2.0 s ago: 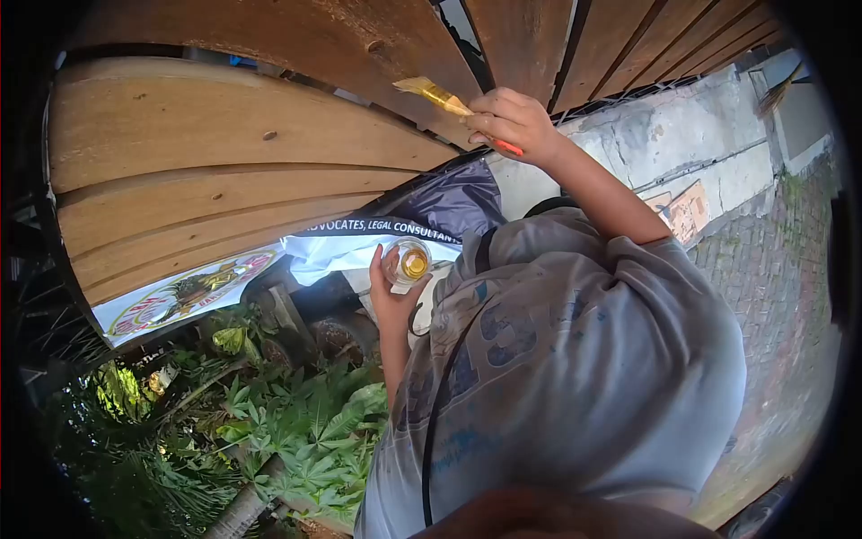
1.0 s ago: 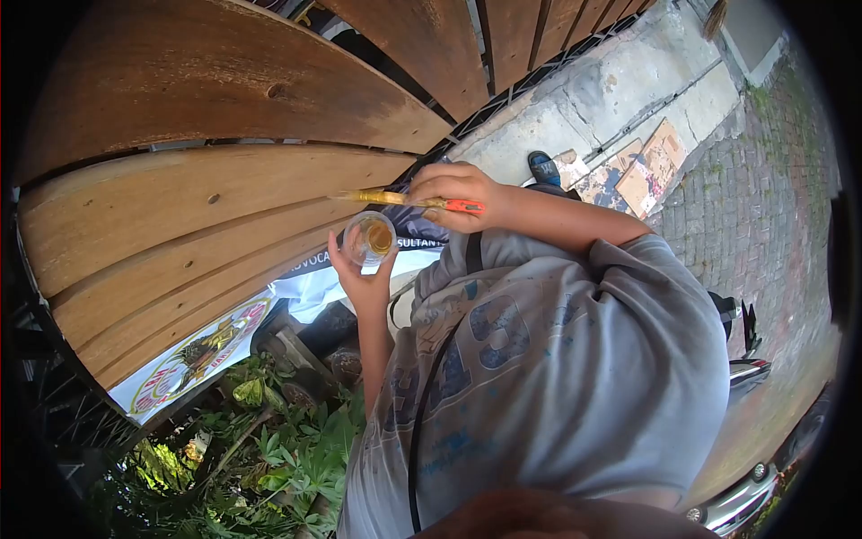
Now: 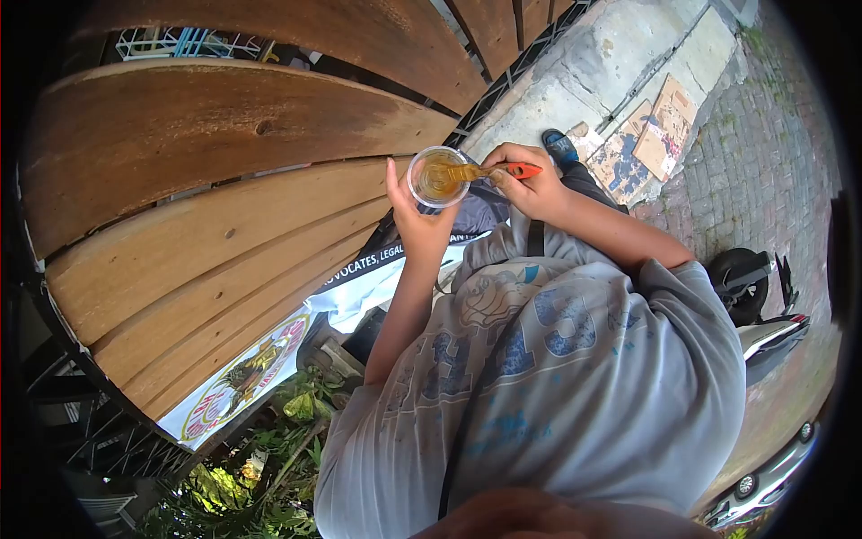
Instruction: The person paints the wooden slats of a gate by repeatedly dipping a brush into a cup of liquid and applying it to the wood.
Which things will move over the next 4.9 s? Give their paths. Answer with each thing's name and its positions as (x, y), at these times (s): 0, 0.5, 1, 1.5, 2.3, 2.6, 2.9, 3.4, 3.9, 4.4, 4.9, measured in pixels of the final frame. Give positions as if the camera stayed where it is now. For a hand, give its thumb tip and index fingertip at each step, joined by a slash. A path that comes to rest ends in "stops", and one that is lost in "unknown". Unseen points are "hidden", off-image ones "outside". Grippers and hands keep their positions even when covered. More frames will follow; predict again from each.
paintbrush with orange-tipped handle: (482, 171) (433, 186) (421, 170) (409, 158) (421, 141) (420, 145) (354, 158) (416, 150) (377, 149) (400, 144) (394, 136)
clear plastic cup of varnish: (439, 178) (403, 196) (398, 182) (396, 186) (415, 274) (418, 271) (419, 272) (430, 274) (435, 266) (428, 278) (393, 303)
left hand: (463, 192)/(387, 160) (431, 204)/(359, 187) (425, 191)/(359, 179) (424, 191)/(362, 185) (433, 275)/(387, 274) (437, 275)/(390, 272) (439, 277)/(390, 272) (449, 279)/(403, 269) (458, 271)/(410, 263) (448, 278)/(402, 278) (409, 306)/(372, 305)
right hand: (488, 180)/(488, 170) (438, 198)/(442, 185) (431, 178)/(426, 168) (420, 162)/(410, 152) (444, 150)/(424, 147) (437, 153)/(425, 149) (385, 175)/(360, 167) (433, 163)/(418, 154) (404, 164)/(381, 157) (426, 160)/(408, 154) (409, 152)/(391, 143)

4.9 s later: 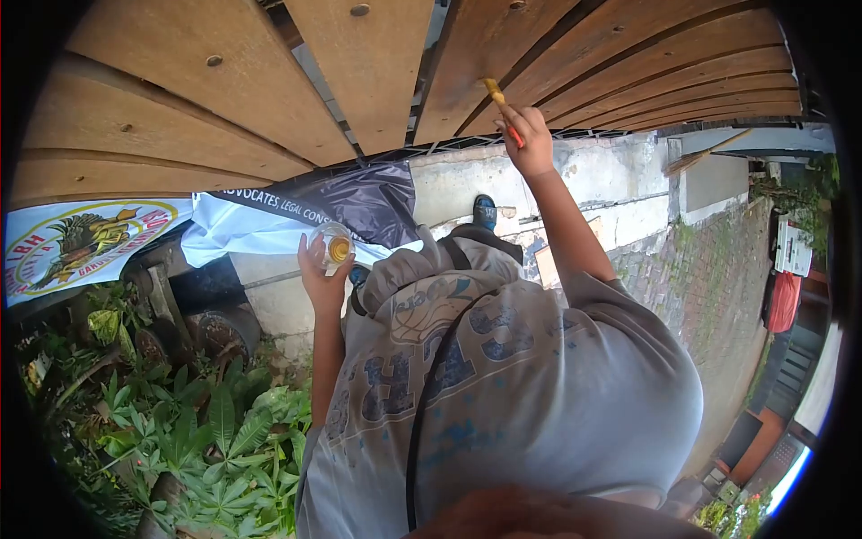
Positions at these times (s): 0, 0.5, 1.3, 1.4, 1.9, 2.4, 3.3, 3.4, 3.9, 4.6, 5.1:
paintbrush with orange-tipped handle: (502, 106) (467, 121) (461, 103) (462, 105) (445, 114) (429, 178) (476, 144) (472, 136) (482, 138) (490, 119) (495, 119)
clear plastic cup of varnish: (334, 247) (289, 254) (283, 243) (282, 246) (278, 258) (278, 274) (360, 232) (383, 230) (451, 227) (447, 219) (437, 231)
left hand: (352, 259)/(305, 235) (306, 271)/(264, 234) (300, 262)/(256, 224) (299, 264)/(254, 226) (297, 276)/(251, 238) (299, 289)/(249, 255) (376, 254)/(332, 207) (400, 248)/(354, 205) (469, 243)/(419, 211) (466, 233)/(412, 202) (453, 248)/(403, 216)
right hand: (496, 126)/(497, 109) (462, 132)/(465, 117) (453, 119)/(457, 100) (453, 122)/(456, 102) (440, 126)/(444, 111) (425, 182)/(433, 182) (487, 146)/(486, 149) (486, 137)/(483, 142) (488, 134)/(485, 137) (498, 118)/(490, 119) (503, 120)/(496, 122)

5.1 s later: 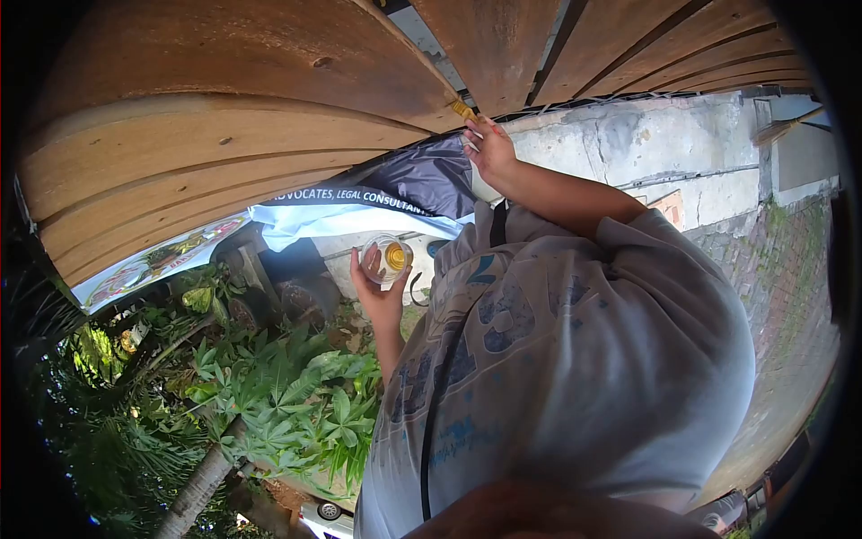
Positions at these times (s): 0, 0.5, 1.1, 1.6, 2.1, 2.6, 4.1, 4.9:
paintbrush with orange-tipped handle: (471, 119) (454, 132) (352, 274) (336, 310) (346, 296) (397, 238) (435, 142) (428, 144)
clear plastic cup of varnish: (389, 259) (383, 262) (335, 270) (325, 301) (339, 271) (383, 214) (344, 303) (326, 298)
left hand: (407, 272)/(355, 249) (403, 274)/(349, 251) (355, 283)/(300, 254) (339, 313)/(298, 281) (354, 283)/(309, 245) (402, 233)/(359, 189) (360, 312)/(319, 301) (337, 308)/(305, 295)
right hand: (478, 119)/(477, 119) (471, 133)/(461, 128) (354, 273)/(357, 267) (335, 313)/(341, 307) (351, 307)/(352, 293) (400, 241)/(405, 238) (449, 147)/(441, 144) (439, 145)/(433, 141)

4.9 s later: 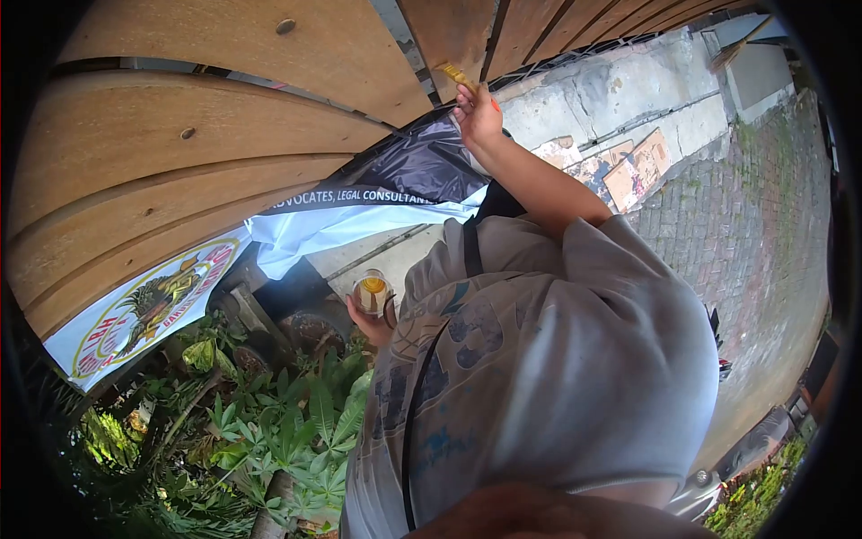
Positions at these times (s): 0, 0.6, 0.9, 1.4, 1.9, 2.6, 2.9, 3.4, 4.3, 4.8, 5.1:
paintbrush with orange-tipped handle: (469, 86) (453, 91) (467, 81) (452, 91) (488, 109) (492, 70) (482, 98) (489, 82) (472, 90) (478, 112) (466, 84)
clear plastic cup of varnish: (373, 292) (360, 290) (354, 275) (356, 286) (356, 281) (356, 288) (359, 276) (360, 285) (365, 286) (370, 302) (376, 310)
left hand: (389, 300)/(346, 294) (377, 300)/(338, 282) (369, 285)/(327, 276) (359, 296)/(323, 282) (370, 293)/(332, 280) (367, 309)/(335, 283) (372, 291)/(336, 275) (376, 298)/(339, 279) (377, 300)/(337, 285) (388, 308)/(349, 301) (391, 314)/(352, 307)
right hand: (483, 85)/(472, 84) (462, 90)/(459, 91) (483, 85)/(471, 83) (462, 91)/(458, 90) (495, 105)/(490, 107) (502, 73)/(495, 70) (487, 97)/(485, 97) (495, 88)/(489, 85) (473, 104)/(468, 97) (481, 122)/(473, 113) (467, 104)/(463, 93)

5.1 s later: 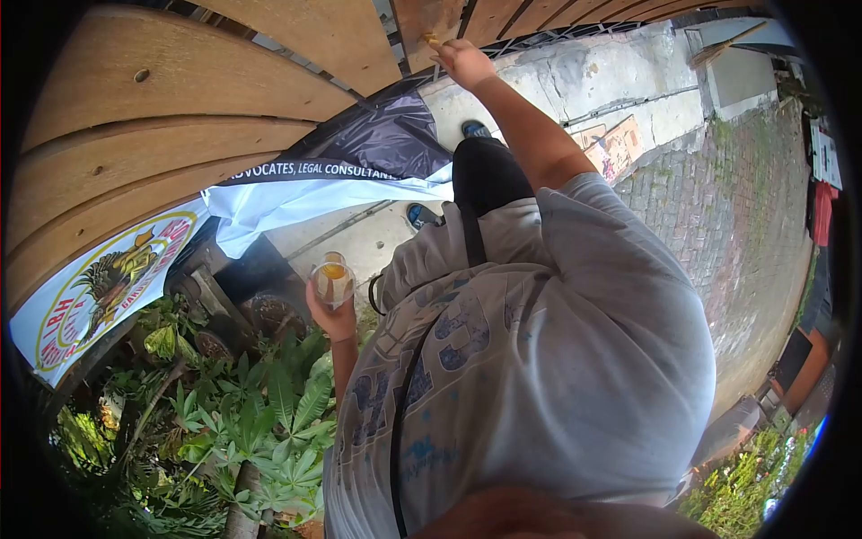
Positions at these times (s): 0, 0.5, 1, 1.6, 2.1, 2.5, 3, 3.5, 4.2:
paintbrush with orange-tipped handle: (438, 46) (468, 37) (486, 19) (533, 64) (491, 106) (514, 67) (527, 51) (510, 25) (466, 38)
clear plastic cup of varnish: (333, 280) (376, 234) (423, 240) (434, 161) (437, 130) (443, 88) (483, 71) (451, 49) (388, 158)
left hand: (350, 285)/(307, 277) (395, 237)/(344, 239) (445, 239)/(392, 251) (458, 169)/(385, 167) (459, 145)/(387, 120) (469, 107)/(400, 65) (503, 95)/(453, 36) (474, 64)/(418, 28) (416, 166)/(354, 150)
right hand: (438, 65)/(435, 54) (481, 60)/(471, 48) (499, 47)/(492, 31) (562, 58)/(548, 66) (507, 114)/(494, 99) (526, 63)/(518, 63) (533, 43)/(541, 54) (527, 15)/(512, 25) (477, 36)/(475, 41)

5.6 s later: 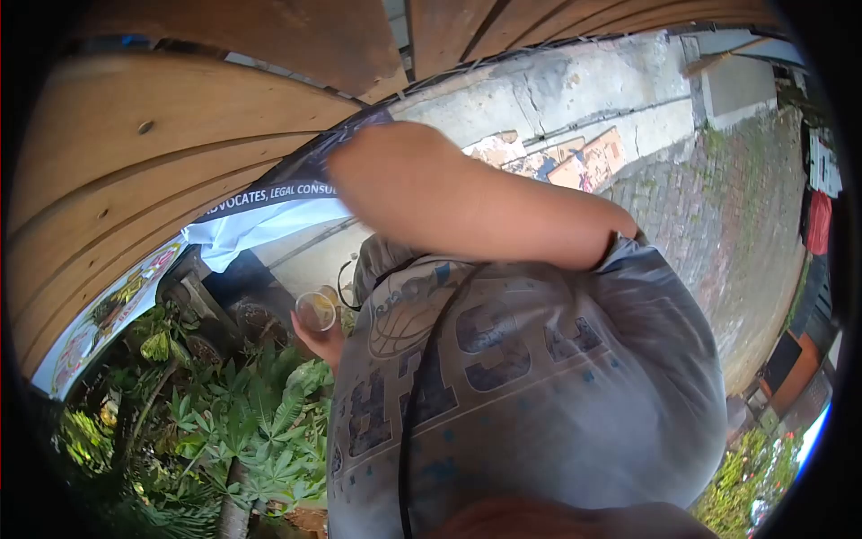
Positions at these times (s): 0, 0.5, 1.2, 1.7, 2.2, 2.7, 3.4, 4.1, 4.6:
paintbrush with orange-tipped handle: hidden (412, 88) (410, 84) (404, 84) (407, 89) (397, 88) (402, 99) (395, 94) (393, 99)
clear plastic cup of varnish: (317, 310) (332, 330) (339, 338) (328, 330) (236, 326) (383, 387) (269, 345) (300, 346) (322, 344)
left hand: (336, 313)/(290, 312) (350, 328)/(306, 335) (356, 337)/(316, 344) (345, 329)/(302, 339) (277, 333)/(177, 327) (456, 436)/(382, 461) (307, 363)/(215, 311) (325, 343)/(261, 357) (347, 342)/(285, 355)
right hand: (364, 204)/(366, 194) (426, 85)/(416, 86) (418, 83)/(415, 84) (407, 97)/(406, 87) (418, 112)/(409, 96) (406, 103)/(404, 96) (412, 120)/(403, 106) (406, 110)/(392, 96) (406, 121)/(395, 106)

